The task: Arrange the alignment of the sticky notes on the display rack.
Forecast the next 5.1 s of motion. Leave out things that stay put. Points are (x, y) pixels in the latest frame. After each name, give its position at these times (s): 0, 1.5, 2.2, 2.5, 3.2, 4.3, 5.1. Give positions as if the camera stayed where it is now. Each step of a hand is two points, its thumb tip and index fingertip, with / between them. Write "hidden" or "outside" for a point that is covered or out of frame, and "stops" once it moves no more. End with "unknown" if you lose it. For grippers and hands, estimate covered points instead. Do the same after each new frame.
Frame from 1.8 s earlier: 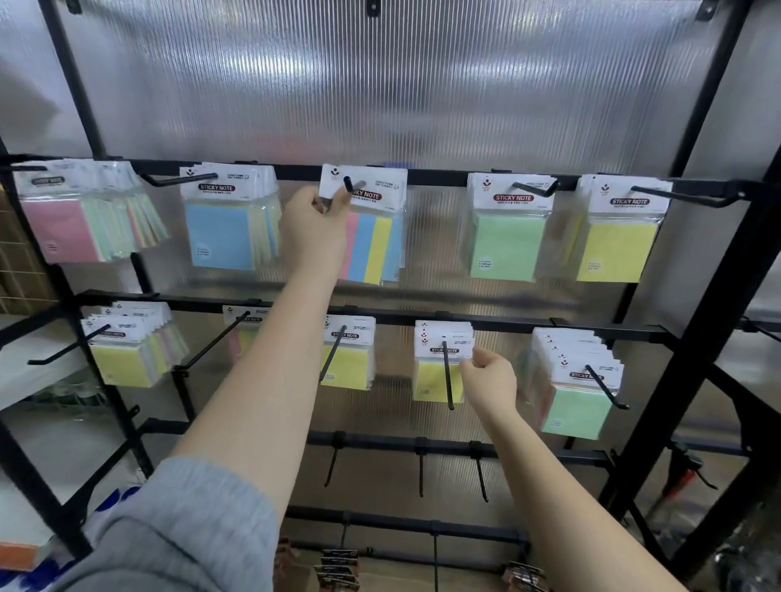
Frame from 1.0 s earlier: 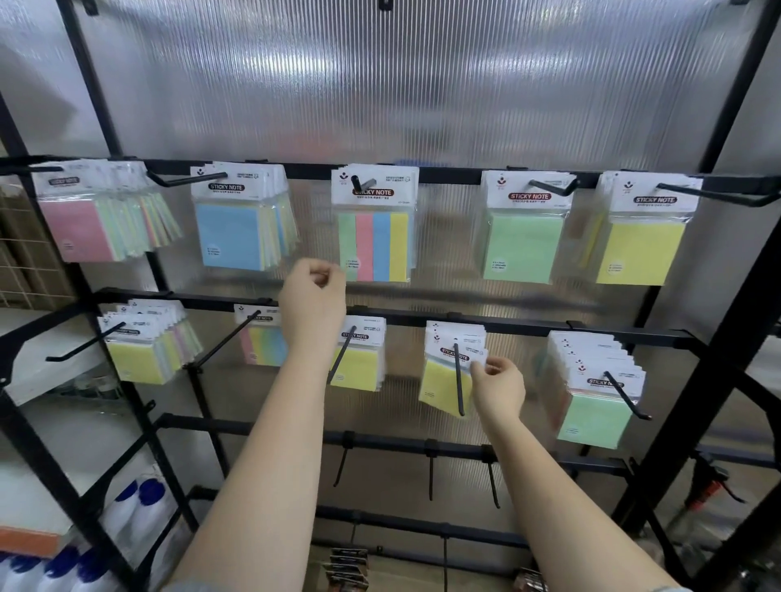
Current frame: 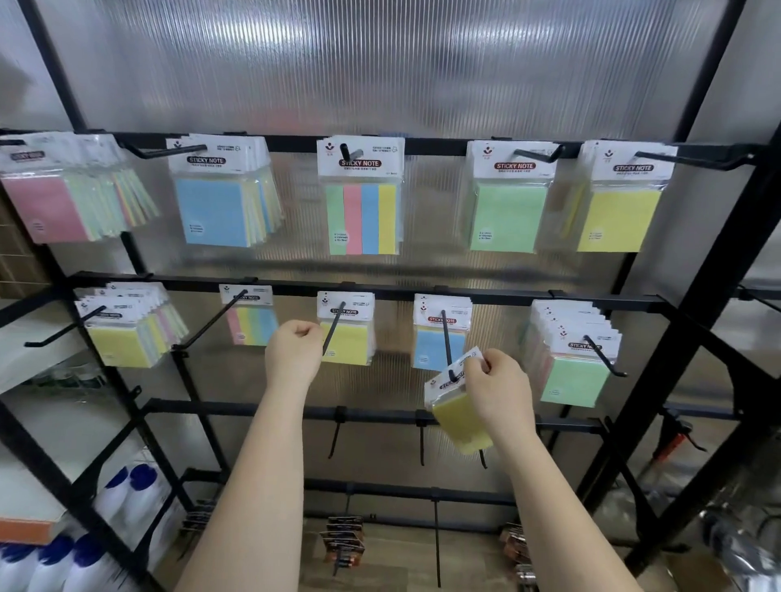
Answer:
yellow sticky note pack: (461, 404) (476, 376) (479, 386) (485, 371) (598, 361) (738, 226) (633, 208)
yellow sticky note pack: (345, 331) (346, 341) (309, 392) (308, 389) (405, 357) (504, 368) (499, 359)
left hand: (313, 328)/(318, 326) (330, 318)/(331, 338) (292, 338)/(287, 362) (294, 324)/(291, 357) (404, 293)/(391, 323) (474, 302)/(475, 334) (468, 295)/(465, 326)
right hand: (478, 360)/(480, 379) (495, 317)/(512, 342) (510, 323)/(527, 352) (522, 306)/(532, 351) (640, 313)/(622, 324) (775, 154)/(779, 164) (654, 164)/(680, 175)

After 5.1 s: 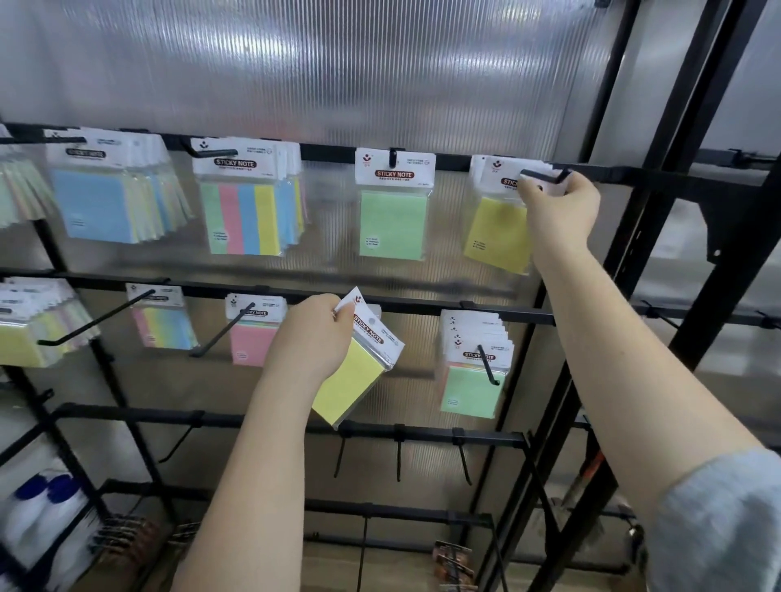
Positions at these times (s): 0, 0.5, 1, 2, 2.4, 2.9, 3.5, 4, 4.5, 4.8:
yellow sticky note pack: (355, 361) (354, 353) (399, 315) (545, 232) (522, 217) (524, 214) (512, 216) stops
green sticky note pack: (473, 382) (473, 382) (473, 382) (473, 382) (473, 382) (473, 382) (477, 382) (483, 393) (499, 410) (500, 400)
left hand: (341, 298)/(335, 329) (339, 288)/(331, 321) (388, 253)/(388, 285) (532, 168)/(505, 212) (506, 170)/(484, 199) (498, 181)/(482, 203) (398, 280)/(402, 301) (341, 334)/(345, 350) (333, 328)/(335, 334) (338, 325)/(337, 336)
right hand: (524, 179)/(541, 189) (517, 176)/(554, 173) (536, 296)/(524, 295) (519, 384)/(508, 376) (516, 379)/(511, 371) (509, 374)/(506, 364) (499, 368)/(495, 375) (507, 371)/(503, 391) (538, 361)/(547, 391) (548, 355)/(550, 387)

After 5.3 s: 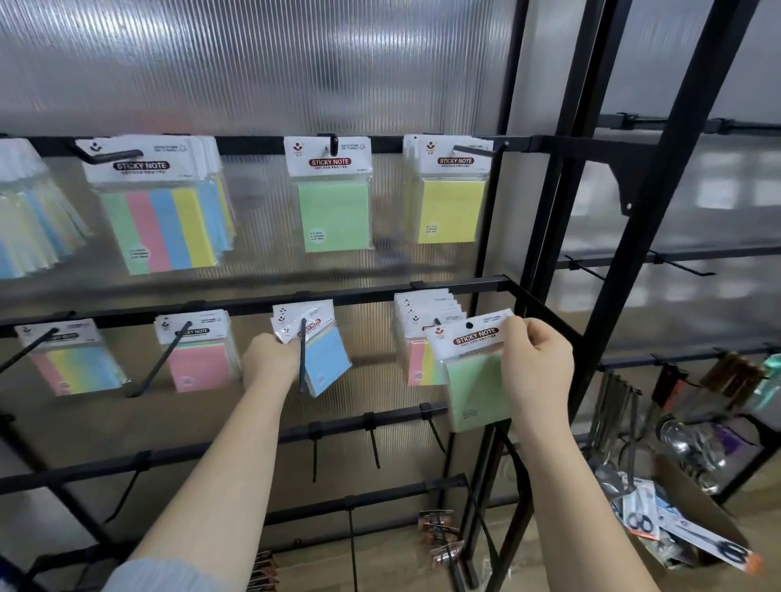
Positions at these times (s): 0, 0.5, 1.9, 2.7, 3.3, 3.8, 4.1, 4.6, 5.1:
green sticky note pack: (477, 372) (446, 349) (341, 201) (331, 198) (328, 200) (297, 201) stops
blue sticky note pack: (317, 350) (316, 387) (149, 412) (161, 446) (35, 468) outside outside outside outside
left hand: (295, 335)/(289, 354) (287, 350)/(299, 355) (101, 341)/(125, 361) (73, 379)/(125, 384) outside outside outside outside outside
right hand: (512, 323)/(523, 349) (474, 297)/(463, 327) (352, 138)/(376, 169) (344, 160)/(351, 154) (284, 259)/(317, 217) (136, 354)/(126, 347) (131, 354)/(114, 351) (142, 333)/(123, 335) (154, 326)/(139, 328)

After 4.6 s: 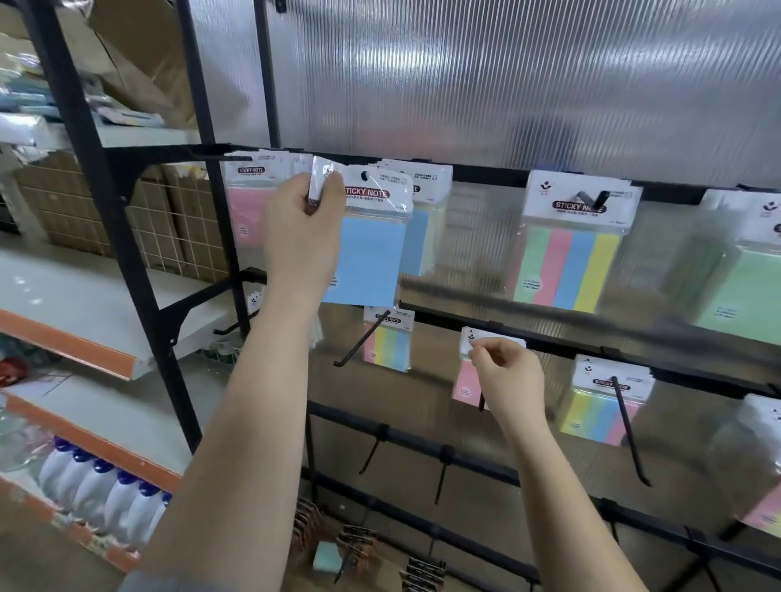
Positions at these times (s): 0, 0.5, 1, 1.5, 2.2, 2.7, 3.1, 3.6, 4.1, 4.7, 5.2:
blue sticky note pack: (360, 236) (358, 232) (388, 223) stops
pink sticky note pack: (476, 369) (476, 369) (476, 369) (476, 369) (484, 372) (481, 376) (477, 416) (501, 463) (499, 447) (475, 399) (402, 342)
pink-yellow-green-blue striped sticky note pack: (388, 339) (388, 339) (388, 339) (388, 339) (388, 339) (388, 339) (388, 339) (387, 336) (382, 347) (333, 387) (251, 364)
left hand: (338, 173)/(317, 214) (332, 175)/(319, 217) (376, 181)/(360, 205) (382, 181)/(367, 201) (342, 298)/(344, 303) (343, 331)/(347, 334) (357, 330)/(361, 329) (376, 323)/(374, 329) (374, 320)/(373, 339) (328, 337)/(318, 363) (234, 305)/(248, 330)
right hand: (484, 349)/(469, 345) (489, 343)/(476, 341) (499, 356)/(487, 353) (510, 372)/(502, 365) (511, 368)/(501, 374) (504, 362)/(500, 370) (506, 387)/(496, 399) (533, 400)/(522, 430) (538, 384)/(532, 424) (503, 346)/(489, 372) (406, 298)/(407, 302)

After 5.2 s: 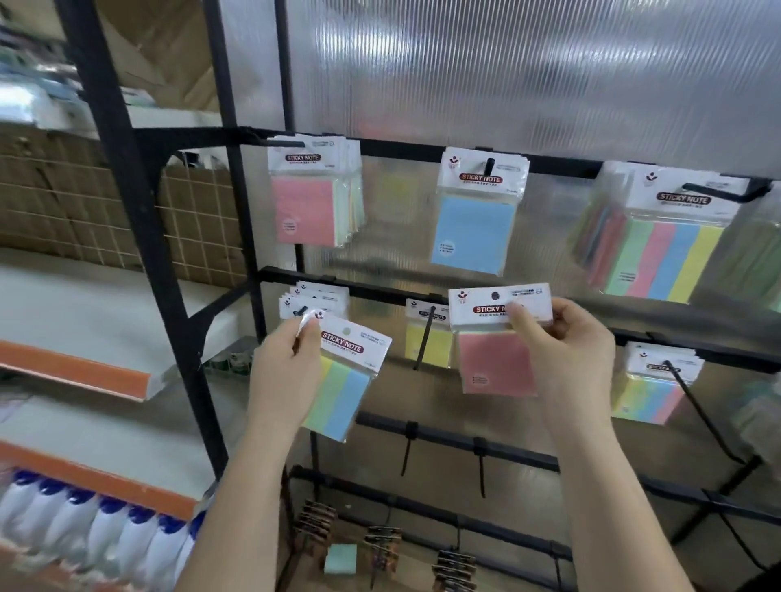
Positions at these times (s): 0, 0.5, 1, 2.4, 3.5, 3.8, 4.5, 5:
pink sticky note pack: (502, 342) (339, 209) (271, 187) (304, 197) stops
pink-yellow-green-blue striped sticky note pack: (340, 377) (219, 346) (176, 346) (273, 316) (706, 242) (710, 244) (660, 238) (658, 237)
left hand: (309, 312)/(324, 339) (169, 289)/(198, 326) (113, 289)/(153, 320) (229, 258)/(254, 279) (710, 179)/(692, 230) (732, 175)/(699, 221) (675, 184)/(646, 208) (609, 256)/(606, 264)
right hand: (513, 296)/(514, 300) (348, 161)/(353, 165) (263, 110)/(276, 148) (374, 169)/(371, 171) (715, 374)/(704, 380) (719, 372)/(702, 376) (715, 383)/(705, 387) (703, 384)/(692, 378)

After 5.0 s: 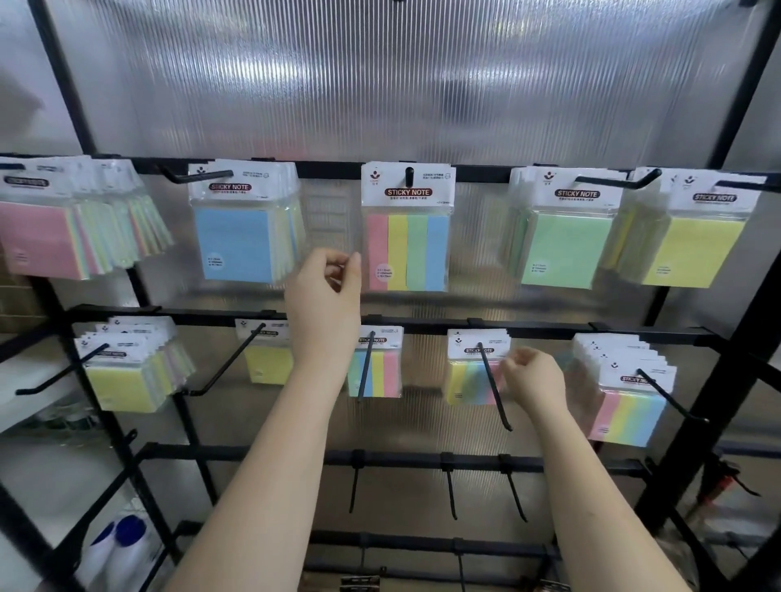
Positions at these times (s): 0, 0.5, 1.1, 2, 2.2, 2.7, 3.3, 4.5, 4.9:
yellow-green-blue-pink striped sticky note pack: (476, 369) (474, 370) (477, 378) (522, 468) (529, 453) (533, 452) (511, 442) (409, 232) (413, 241)
green-blue-yellow-pink striped sticky note pack: (376, 363) (376, 363) (376, 363) (371, 364) (374, 361) (376, 374) (338, 445) (239, 408) (251, 407)
left hand: (354, 251)/(354, 260) (334, 340)/(334, 351) (325, 350)/(327, 361) (362, 350)/(364, 357) (360, 348)/(357, 360) (355, 348)/(363, 362) (331, 374)/(324, 408) (215, 333)/(211, 375) (218, 333)/(237, 358)
right hand: (511, 360)/(509, 355) (501, 358)/(496, 366) (496, 356)/(504, 381) (542, 409)/(570, 454) (553, 397)/(578, 441) (561, 398)/(579, 443) (548, 380)/(544, 429) (415, 164)/(437, 190) (423, 170)/(444, 202)

